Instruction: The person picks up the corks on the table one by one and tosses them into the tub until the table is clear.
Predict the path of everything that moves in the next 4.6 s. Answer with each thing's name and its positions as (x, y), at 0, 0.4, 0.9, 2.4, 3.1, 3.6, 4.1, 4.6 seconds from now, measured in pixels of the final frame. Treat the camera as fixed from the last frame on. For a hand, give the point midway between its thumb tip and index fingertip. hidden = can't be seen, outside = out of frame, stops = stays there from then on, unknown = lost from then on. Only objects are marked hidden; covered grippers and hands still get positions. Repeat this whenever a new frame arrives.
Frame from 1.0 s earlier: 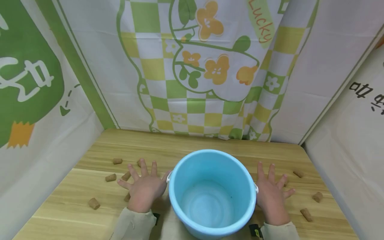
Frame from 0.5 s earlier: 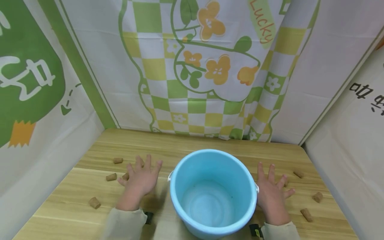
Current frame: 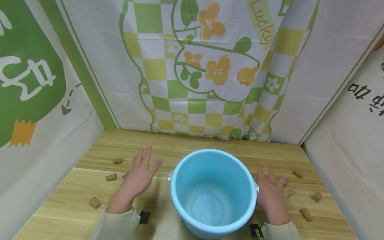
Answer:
light blue plastic bucket: (214, 194) (214, 194) (213, 194) (207, 184) (206, 182) stops
left hand: (151, 149) (168, 158) (180, 170) (176, 164) stops

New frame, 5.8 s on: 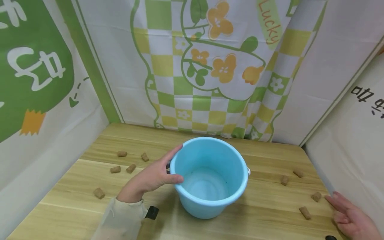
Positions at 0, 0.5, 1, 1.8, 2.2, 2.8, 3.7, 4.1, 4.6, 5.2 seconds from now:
brown cork: (317, 197) (317, 197) (317, 197) (319, 195) (319, 195) (320, 195) (321, 194) (321, 183) (309, 166) (288, 154)
right hand: (329, 189) (317, 190) (309, 191) (308, 187) unknown

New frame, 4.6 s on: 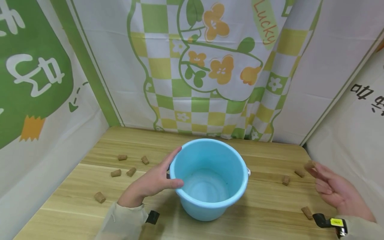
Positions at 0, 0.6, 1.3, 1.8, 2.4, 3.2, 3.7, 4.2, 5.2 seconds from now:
brown cork: (310, 165) (287, 154) (256, 156) (242, 158) (239, 159) (237, 160) (234, 161) (232, 162) (190, 184)
right hand: (307, 163) (284, 151) (251, 152) (237, 154) (232, 155) (230, 156) (227, 158) (228, 157) (231, 156)

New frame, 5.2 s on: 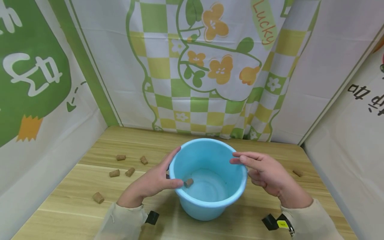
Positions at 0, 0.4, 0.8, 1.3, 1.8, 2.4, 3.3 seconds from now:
right hand: (231, 156) (249, 150) (282, 143) (300, 148) (309, 156) (315, 177) (300, 170)

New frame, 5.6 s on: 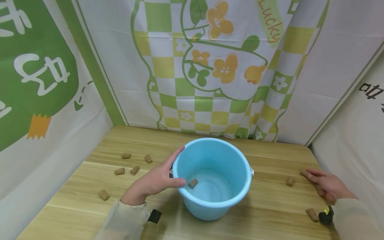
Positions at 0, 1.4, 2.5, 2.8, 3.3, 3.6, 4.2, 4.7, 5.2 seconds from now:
brown cork: (305, 173) (307, 172) (287, 147) (276, 145) (259, 145) (252, 147) (241, 152) (237, 153) (235, 154)
right hand: (298, 170) (301, 169) (282, 145) (271, 143) (255, 143) (247, 144) (237, 149) (233, 151) (231, 152)

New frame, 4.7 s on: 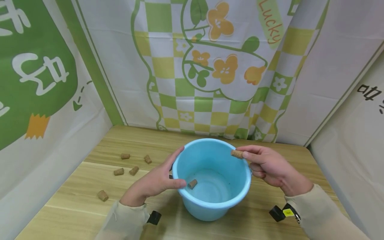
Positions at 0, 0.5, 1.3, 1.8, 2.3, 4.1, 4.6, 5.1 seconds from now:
brown cork: (238, 154) (235, 155) (217, 181) stops
right hand: (232, 152) (231, 152) (231, 151) (231, 151) (256, 147) (302, 205) (305, 209) (303, 206)

